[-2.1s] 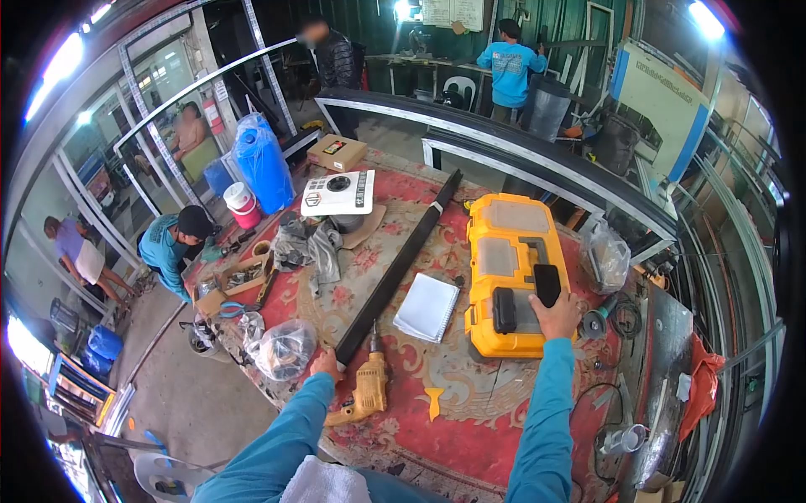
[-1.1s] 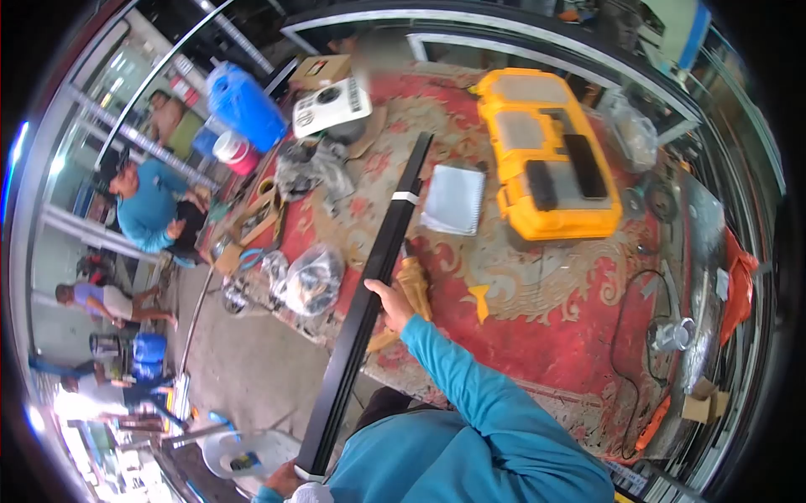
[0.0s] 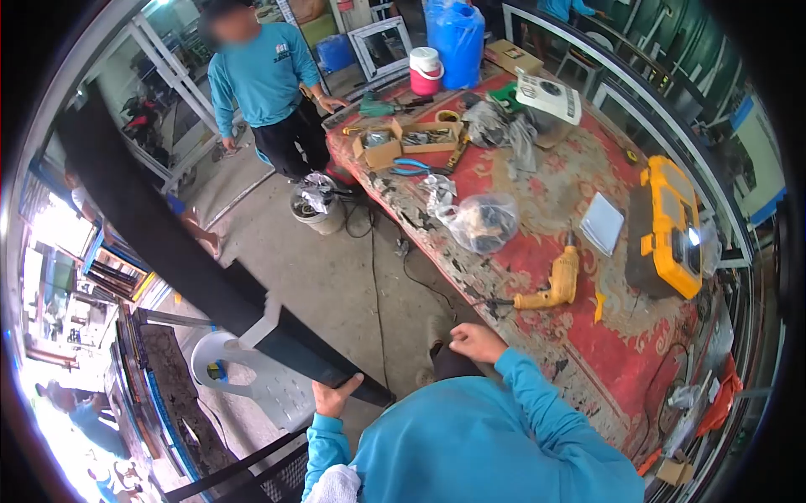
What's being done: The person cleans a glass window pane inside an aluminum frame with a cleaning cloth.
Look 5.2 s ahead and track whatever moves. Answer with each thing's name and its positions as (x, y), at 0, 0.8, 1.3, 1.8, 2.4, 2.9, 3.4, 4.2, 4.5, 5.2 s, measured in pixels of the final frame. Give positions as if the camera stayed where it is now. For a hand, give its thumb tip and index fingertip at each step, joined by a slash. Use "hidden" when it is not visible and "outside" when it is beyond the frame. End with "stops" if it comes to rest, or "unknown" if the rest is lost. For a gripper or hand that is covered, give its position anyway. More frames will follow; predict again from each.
taped bundle of black aluminum profiles: (258, 321) (294, 208) (285, 179) (315, 194) (207, 124) (166, 191) (148, 218) (171, 135) (202, 99) (239, 118)
left hand: (361, 378)/(346, 366) (298, 192)/(293, 187) (275, 150)/(283, 145) (309, 135)/(319, 133) (239, 156)/(242, 145) (195, 197)/(195, 197) (177, 203)/(178, 205) (196, 136)/(194, 136) (215, 113)/(217, 110) (221, 124)/(240, 114)
right hand: (453, 346)/(454, 335) (314, 250)/(319, 223) (294, 226)/(310, 205) (340, 353)/(346, 356) (358, 339)/(364, 343) (370, 226)/(381, 220) (341, 219)/(352, 215) (312, 212)/(318, 212) (275, 178)/(283, 179) (225, 133)/(238, 125)

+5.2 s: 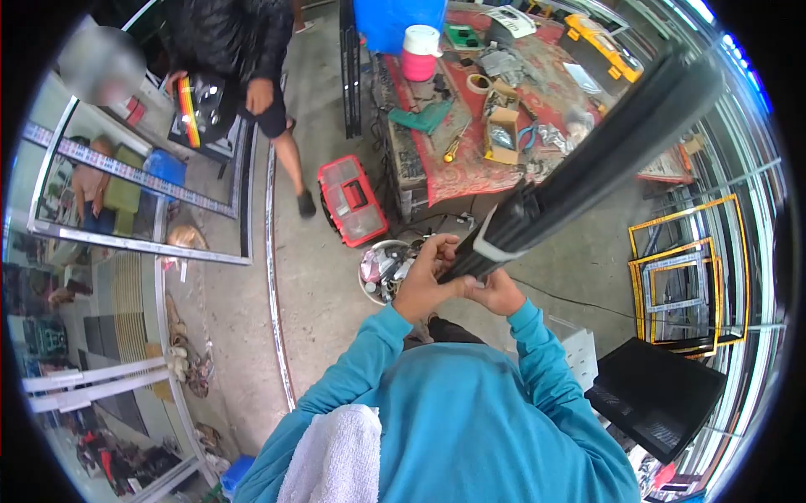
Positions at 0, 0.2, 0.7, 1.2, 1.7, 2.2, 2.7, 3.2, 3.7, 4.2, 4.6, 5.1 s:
taped bundle of black aluminum profiles: (510, 229) (542, 251) (574, 211) (585, 191) (403, 171) (128, 217) (90, 215) (109, 107) (142, 62) (161, 65) (163, 71) (155, 81)
left hand: (470, 282)/(457, 238) (486, 309)/(487, 255) (513, 277)/(498, 242) (525, 254)/(505, 220) (438, 259)/(405, 219) (226, 257)/(203, 226) (161, 234)/(151, 227) (142, 122)/(132, 125) (161, 69)/(154, 74) (181, 74)/(175, 79) (181, 81)/(175, 86) (172, 89)/(166, 97)
right hand: (458, 290)/(455, 258) (471, 309)/(463, 278) (555, 262)/(572, 242) (545, 219)/(566, 190) (423, 240)/(417, 173) (178, 257)/(183, 224) (154, 217)/(156, 184) (302, 172)/(312, 165) (337, 131)/(340, 136) (297, 91)/(301, 96) (296, 82)/(299, 86) (270, 76)/(273, 79)

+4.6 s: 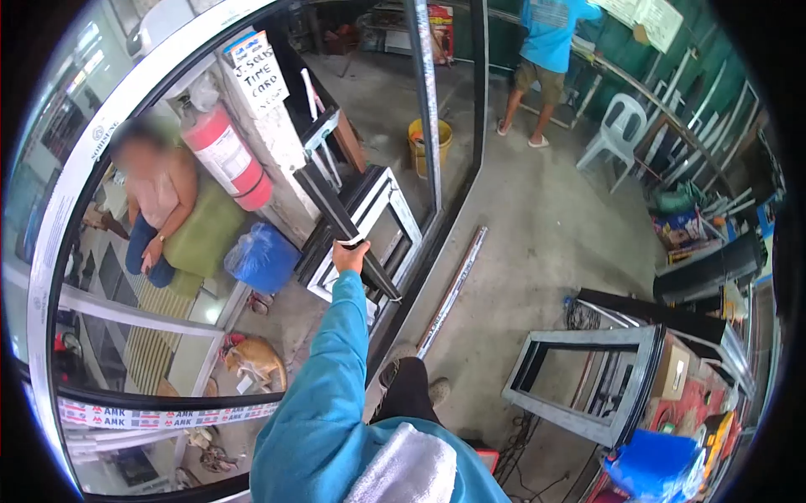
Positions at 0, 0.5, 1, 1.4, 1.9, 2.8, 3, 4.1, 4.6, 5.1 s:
taped bundle of black aluminum profiles: (345, 231) (319, 204) (327, 207) (353, 225) stops
left hand: (367, 240)/(351, 233) (339, 211)/(322, 207) (344, 205)/(327, 211) (402, 235)/(391, 246) (519, 294)/(512, 291) (649, 215)/(643, 219) (669, 234)/(662, 241) (675, 262)/(667, 269) (662, 248)/(661, 251) (663, 263)/(659, 265)
right hand: (529, 458)/(527, 455) (514, 422)/(512, 419) (494, 443)/(493, 443) (476, 437)/(475, 439) (537, 392)/(536, 392) (724, 313)/(730, 323) (726, 310)/(731, 323) (731, 314)/(733, 326) (673, 281)/(669, 289) (590, 290)/(583, 291)

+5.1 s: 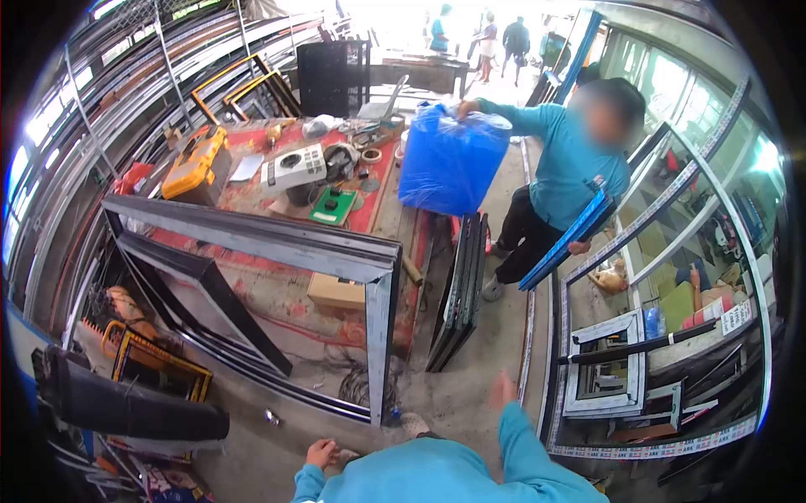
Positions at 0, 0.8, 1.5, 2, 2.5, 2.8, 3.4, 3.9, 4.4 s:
left hand: (332, 443)/(334, 442) (343, 498)/(344, 500) (350, 490)/(350, 490) (358, 500)/(360, 500) (355, 490)/(354, 488) (358, 495)/(358, 495) (451, 361)/(437, 341) (470, 326)/(462, 313) (477, 313)/(471, 286)
right hand: (505, 373)/(493, 379) (449, 304)/(464, 294) (425, 304)/(449, 297) (431, 304)/(455, 296) (482, 399)/(490, 395) (503, 490)/(507, 487) (491, 432)/(492, 419) (511, 432)/(509, 428) (521, 366)/(521, 361)

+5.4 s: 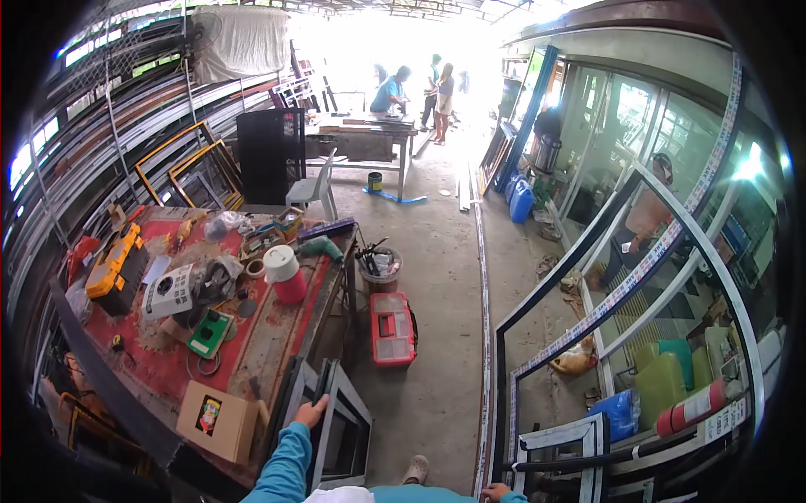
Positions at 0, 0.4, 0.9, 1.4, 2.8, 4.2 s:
small black aluminum window frame with white film: (338, 421) (342, 427) (352, 434) (359, 405) (436, 211) (332, 185)
left hand: (326, 396)/(319, 406) (334, 391)/(340, 413) (357, 393)/(355, 418) (379, 300)/(377, 332) (450, 142)/(449, 157) (318, 131)/(321, 137)
right hand: (475, 491)/(481, 492) (478, 492)/(484, 493) (492, 413)/(492, 415) (488, 352)/(489, 355) (523, 238)/(524, 243) (362, 153)/(363, 156)

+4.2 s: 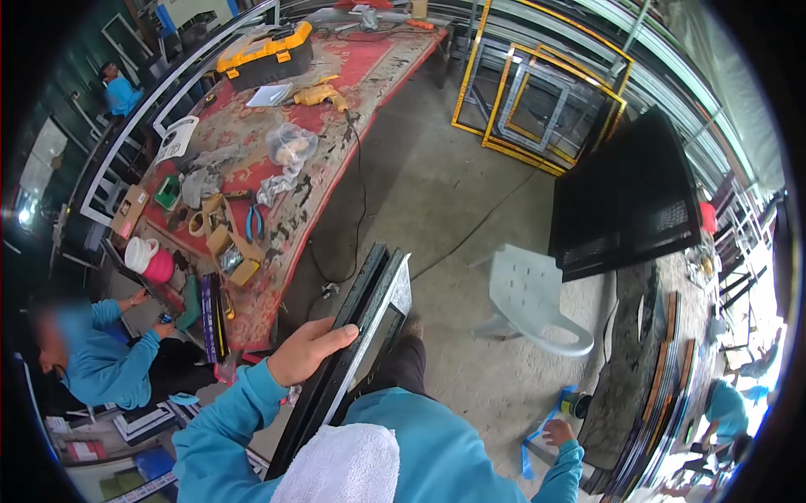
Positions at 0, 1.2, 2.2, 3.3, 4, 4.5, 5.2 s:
small black aluminum window frame with white film: (353, 352) (407, 106) (387, 103) (386, 95) (384, 94) (396, 92) (407, 90)
left hand: (354, 327)/(359, 340) (413, 86)/(409, 110) (395, 77)/(388, 97) (387, 87)/(382, 102) (374, 89)/(370, 98) (403, 115)/(407, 137) (404, 84)/(405, 87)
right hand: (549, 422)/(545, 422) (534, 155)/(531, 163) (495, 89)/(494, 97) (520, 116)/(524, 123) (403, 62)/(403, 67) (408, 71)/(395, 72) (427, 64)/(406, 62)

